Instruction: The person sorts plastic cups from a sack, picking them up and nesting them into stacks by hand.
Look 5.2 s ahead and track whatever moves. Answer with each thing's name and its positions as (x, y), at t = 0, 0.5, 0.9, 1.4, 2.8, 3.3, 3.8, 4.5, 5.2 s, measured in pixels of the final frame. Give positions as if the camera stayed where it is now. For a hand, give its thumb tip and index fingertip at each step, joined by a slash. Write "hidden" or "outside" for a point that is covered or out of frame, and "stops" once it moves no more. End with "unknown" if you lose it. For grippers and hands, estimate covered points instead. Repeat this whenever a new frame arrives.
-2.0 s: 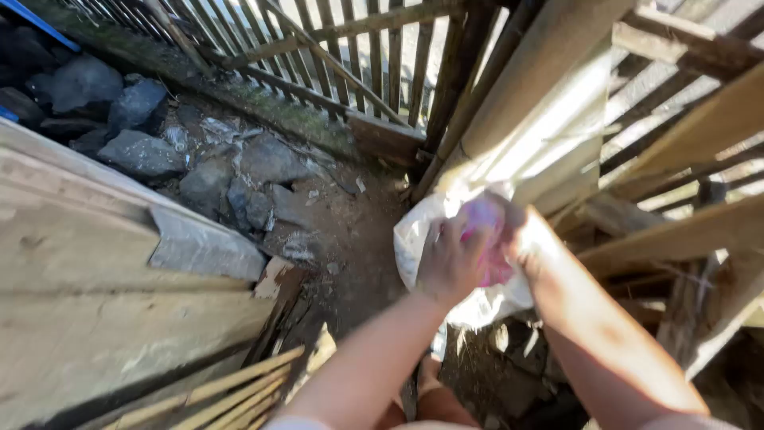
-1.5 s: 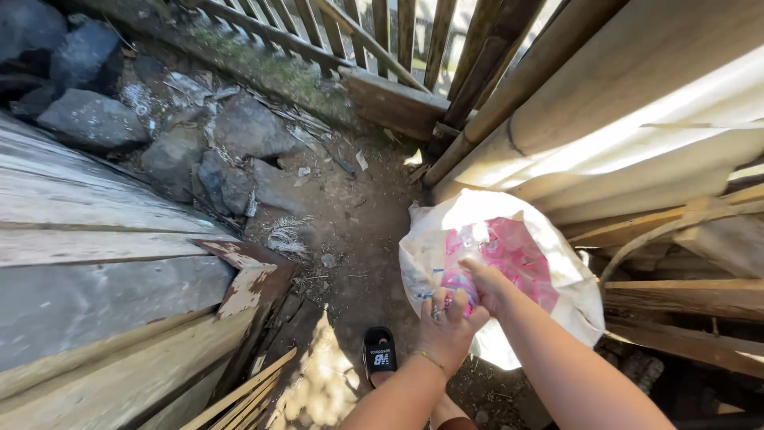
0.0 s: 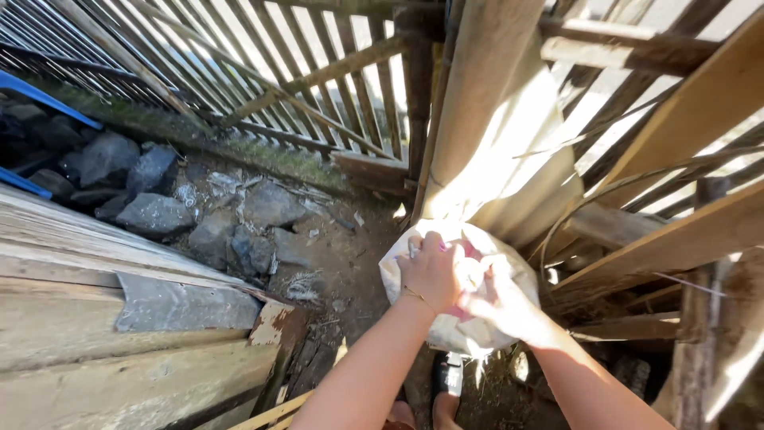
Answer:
stack of pink-rimmed plastic cups: (446, 253) (499, 246) (518, 217) (527, 254) (468, 245) (533, 247) (546, 234) (484, 236) (580, 271)
clear plastic cup: (473, 275) (533, 273) (552, 262) (559, 261) (555, 293) (583, 282) (592, 253) (560, 232) (614, 183)
left hand: (459, 276)/(456, 258) (496, 272)/(514, 257) (520, 296)/(541, 250) (551, 265)/(505, 258) (477, 224)/(464, 219) (521, 248)/(525, 239) (563, 231)/(557, 220) (448, 175)/(439, 196) (550, 229)/(526, 248)
right hand: (467, 300)/(476, 273) (515, 281)/(528, 248) (533, 289)/(537, 271) (544, 263)/(577, 220) (575, 300)/(589, 311) (567, 299)/(588, 303) (608, 253)/(605, 253) (585, 231)/(584, 235) (641, 192)/(659, 186)

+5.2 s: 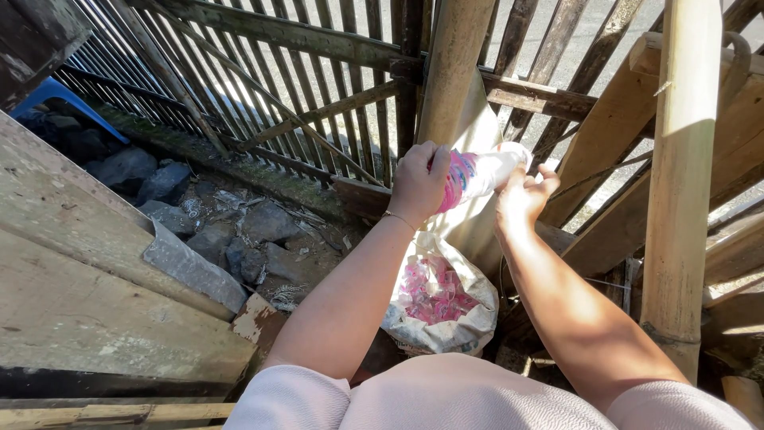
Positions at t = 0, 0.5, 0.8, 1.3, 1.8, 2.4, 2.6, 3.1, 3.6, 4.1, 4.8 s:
stack of pink-rimmed plastic cups: (463, 177) (476, 182) (479, 186) (483, 190) (461, 236) (445, 236) (445, 237) (421, 242) (394, 259) (384, 257) (396, 238)
clear plastic cup with pink rim: hidden hidden hidden hidden hidden hidden hidden hidden (432, 268) (425, 268) (425, 245)
left hand: (445, 148)/(438, 166) (461, 170)/(454, 175) (463, 180)/(456, 188) (482, 199)/(478, 191) (441, 218)/(435, 228) (437, 234)/(428, 232) (434, 235)/(436, 229) (428, 248)/(408, 218) (394, 273)/(388, 255) (382, 269)/(376, 256) (401, 255)/(390, 239)
right hand: (522, 166)/(535, 166) (528, 161)/(508, 168) (516, 154)/(481, 161) (498, 167)/(477, 169) (481, 211)/(466, 215) (464, 229)/(447, 226) (464, 226)/(444, 223) (434, 239)/(417, 236) (427, 282)/(434, 277) (424, 276)/(431, 271) (426, 224)/(417, 221)

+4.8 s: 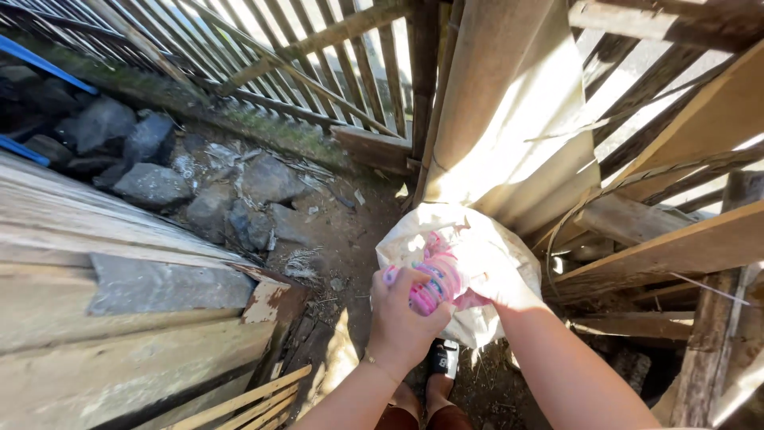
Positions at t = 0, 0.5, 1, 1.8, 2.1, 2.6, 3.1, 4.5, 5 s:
stack of pink-rimmed plastic cups: (434, 277) (480, 280) (448, 269) (389, 271) (385, 268) (389, 267) (407, 265) (476, 293) (453, 260)
clear plastic cup with pink rim: (475, 263) (501, 259) hidden hidden hidden hidden hidden hidden hidden
clear cup with torn blue lid: hidden hidden hidden hidden hidden (448, 246) (466, 245) (536, 232) (507, 259)
left hand: (445, 309)/(425, 280) (482, 323)/(495, 311) (454, 306)/(441, 269) (394, 287)/(374, 274) (386, 282)/(368, 272) (390, 282)/(371, 271) (403, 283)/(381, 269) (497, 346)/(506, 305) (466, 315)/(459, 277)
right hand: (473, 226)/(458, 221) (483, 225)/(481, 229) (467, 225)/(456, 230) (437, 264)/(448, 251) (446, 265)/(447, 263) (444, 269)/(448, 254) (479, 234)/(463, 228) (577, 193)/(522, 195) (483, 257)/(486, 210)

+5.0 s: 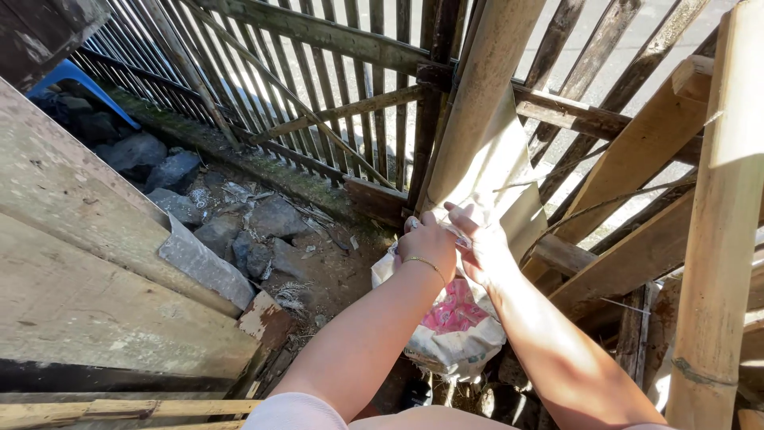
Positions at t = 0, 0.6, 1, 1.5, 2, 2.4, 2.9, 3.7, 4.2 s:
stack of pink-rimmed plastic cups: (437, 227) (455, 253) (458, 218) (480, 222) (484, 221) (497, 225) (485, 219) (490, 205) (496, 195)
clear cup with torn blue lid: (468, 222) (508, 215) (533, 193) (525, 190) (537, 191) (537, 183) (534, 178) (530, 156) (543, 152)
left hand: (442, 261)/(440, 241) (459, 265)/(451, 230) (456, 235)/(429, 213) (481, 261)/(486, 239) (484, 234)/(461, 217) (498, 252)/(488, 227) (477, 241)/(452, 227) (473, 243)/(485, 224) (464, 209)/(445, 209)
right hand: (454, 214)/(459, 197) (522, 200)/(513, 192) (555, 176)/(547, 171) (541, 161)/(524, 169) (553, 172)/(534, 173) (541, 166)/(516, 173) (533, 169)/(506, 175) (525, 168)/(525, 160) (576, 139)/(549, 144)

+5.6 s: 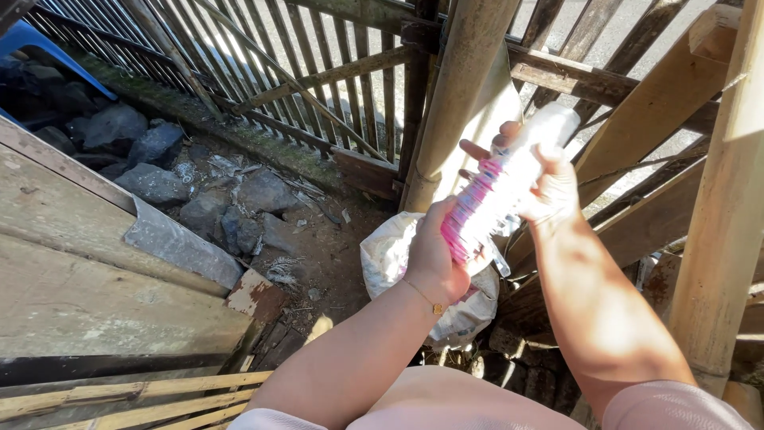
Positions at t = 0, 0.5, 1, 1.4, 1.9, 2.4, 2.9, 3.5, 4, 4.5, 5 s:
stack of pink-rimmed plastic cups: (501, 186) (461, 182) (367, 233) (368, 249) (356, 245) (364, 227) (393, 178) (398, 159) (425, 181) (458, 148) (483, 134)
clear cup with blue Aqua lid: hidden hidden hidden hidden hidden (420, 251) (433, 208) (447, 191) (481, 191) (491, 155) (512, 136)
left hand: (448, 199)/(459, 197) (435, 214)/(425, 185) (377, 242)/(355, 230) (376, 261)/(365, 247) (364, 257)/(356, 244) (366, 239)/(354, 226) (419, 205)/(412, 193) (437, 181)/(430, 174) (442, 191)/(422, 180) (459, 163)/(441, 150) (477, 154)/(455, 140)
right hand: (554, 143)/(514, 126) (478, 142)/(458, 157) (419, 244)/(414, 249) (411, 274)/(410, 279) (393, 260)/(395, 267) (434, 237)/(423, 235) (442, 180)/(430, 181) (457, 169)/(456, 167) (497, 170)/(487, 167) (512, 134)/(497, 130) (528, 106)/(508, 105)

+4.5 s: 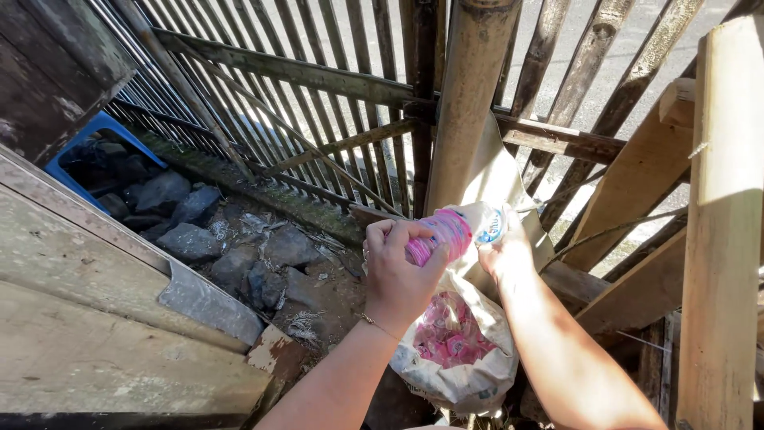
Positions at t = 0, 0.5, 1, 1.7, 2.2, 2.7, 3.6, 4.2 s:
stack of pink-rimmed plastic cups: (442, 234) (458, 227) (471, 235) (476, 246) (476, 238) (466, 256) (410, 298) (412, 296)
clear cup with blue Aqua lid: (489, 225) (504, 211) (514, 215) (504, 216) (513, 203) hidden hidden hidden
left hand: (443, 247)/(426, 235) (453, 244)/(434, 232) (462, 271)/(461, 256) (472, 290)/(472, 286) (465, 265)/(431, 251) (459, 292)/(462, 269) (415, 321)/(417, 303) (407, 314)/(408, 299)
right hand: (507, 205)/(494, 201) (515, 185)/(498, 183) (516, 192)/(521, 192) (486, 206)/(495, 203) (505, 187)/(496, 188) (479, 220)/(471, 232) (460, 325)/(462, 321) (429, 332)/(454, 322)

